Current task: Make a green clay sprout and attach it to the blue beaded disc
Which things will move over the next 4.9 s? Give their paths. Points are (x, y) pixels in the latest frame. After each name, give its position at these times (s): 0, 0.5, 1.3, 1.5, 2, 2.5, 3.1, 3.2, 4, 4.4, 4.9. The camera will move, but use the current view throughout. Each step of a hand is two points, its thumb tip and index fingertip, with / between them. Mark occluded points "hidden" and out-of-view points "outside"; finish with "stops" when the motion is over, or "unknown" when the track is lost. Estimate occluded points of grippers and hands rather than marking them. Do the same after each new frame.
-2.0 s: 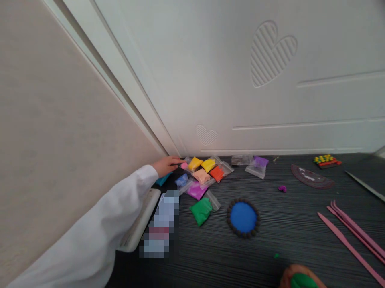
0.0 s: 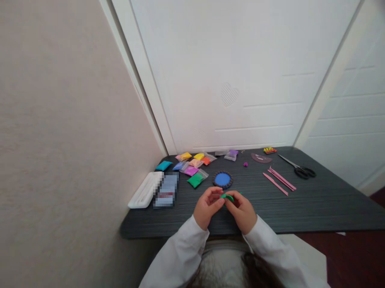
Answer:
green clay sprout: (227, 197) (225, 198) (217, 196) (215, 196) (218, 199) (219, 200) (217, 198) stops
left hand: (224, 200)/(222, 191) (222, 201)/(221, 192) (220, 197)/(218, 192) (218, 196)/(214, 187) (221, 199)/(219, 194) (222, 200)/(218, 190) stops
right hand: (224, 199)/(223, 198) (225, 200)/(224, 195) (225, 202)/(224, 194) (227, 199)/(226, 194) (227, 200)/(225, 196) (230, 197)/(228, 194) (241, 190)/(240, 192) (241, 189)/(240, 191) (248, 185)/(241, 180) (245, 184)/(241, 180) (248, 182)/(244, 180)

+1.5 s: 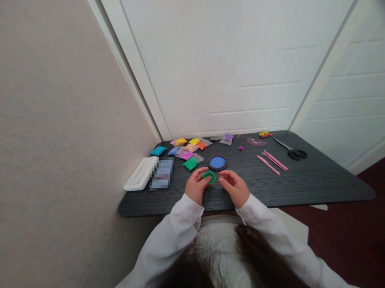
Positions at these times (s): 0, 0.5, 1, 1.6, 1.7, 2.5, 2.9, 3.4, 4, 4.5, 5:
left hand: (212, 177)/(208, 169) (214, 179)/(212, 176) (215, 181)/(212, 172) stops
right hand: (220, 179)/(219, 175) (220, 180)/(218, 177) (223, 177)/(222, 175) (234, 172)/(233, 174) (235, 171)/(234, 173) (241, 167)/(234, 163) (238, 167)/(235, 163) stops

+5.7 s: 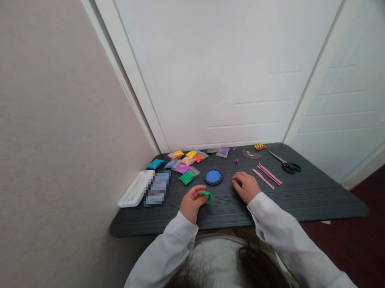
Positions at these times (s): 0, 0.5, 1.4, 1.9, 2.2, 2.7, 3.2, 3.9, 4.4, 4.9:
green clay sprout: (207, 197) (206, 196) (206, 195) (205, 197) (204, 195) (216, 206) (220, 222) (221, 227) (216, 219) (212, 208)
left hand: (209, 195)/(205, 188) (208, 195)/(205, 187) (208, 195)/(204, 188) (208, 196)/(205, 190) (207, 194)/(204, 188) (213, 210)/(212, 195) (215, 226)/(217, 215) (216, 231)/(219, 219) (213, 224)/(212, 208) (211, 210)/(202, 195)
right hand: (234, 181)/(232, 180) (234, 181)/(231, 180) (235, 181)/(232, 181) (234, 182)/(231, 182) (231, 187)/(228, 184) (223, 215)/(221, 199) (228, 225)/(226, 217) (227, 228)/(223, 220) (224, 223)/(219, 214) (221, 222)/(218, 204)

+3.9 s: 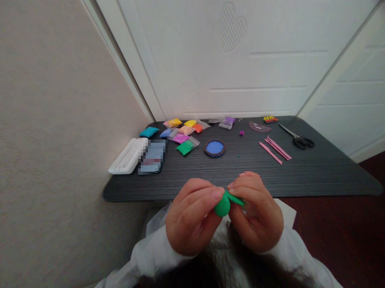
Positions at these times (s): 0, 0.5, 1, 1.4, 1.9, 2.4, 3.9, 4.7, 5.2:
green clay sprout: (226, 202) (220, 192) (215, 180) (209, 176) (216, 175) (216, 179) (229, 205) (226, 202) (226, 202)
left hand: (219, 206)/(227, 194) (215, 197)/(217, 180) (213, 182)/(203, 165) (210, 172)/(206, 164) (212, 176)/(209, 167) (215, 177)/(213, 170) (222, 216)/(222, 215) (217, 209)/(216, 194) (218, 208)/(223, 197)
right hand: (232, 203)/(231, 195) (228, 197)/(224, 187) (224, 195)/(222, 175) (221, 190)/(222, 171) (224, 183)/(225, 171) (223, 186)/(220, 175) (231, 210)/(232, 198) stops

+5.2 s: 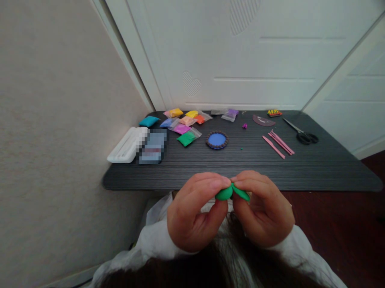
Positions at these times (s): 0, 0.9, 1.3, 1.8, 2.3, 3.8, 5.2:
green clay sprout: (232, 192) (233, 193) (235, 194) (236, 191) (233, 190) (218, 171) (215, 157)
left hand: (222, 198)/(230, 186) (222, 201)/(236, 188) (223, 203)/(231, 190) (222, 198)/(235, 186) (224, 195)/(232, 183) (213, 170)/(210, 154) (214, 166)/(213, 149)
right hand: (237, 198)/(236, 186) (235, 199)/(233, 189) (235, 200)/(234, 189) (235, 198)/(241, 183) (233, 198)/(238, 179) (228, 181)/(226, 169) (239, 167)/(237, 159)

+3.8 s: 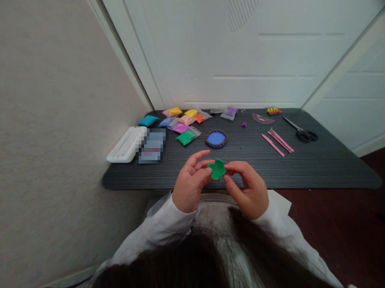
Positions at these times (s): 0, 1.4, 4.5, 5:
green clay sprout: (217, 170) (215, 156) (209, 155) (205, 156)
right hand: (228, 180)/(225, 168) (238, 166)/(237, 157) (227, 137)/(227, 139) (206, 150)/(210, 149)

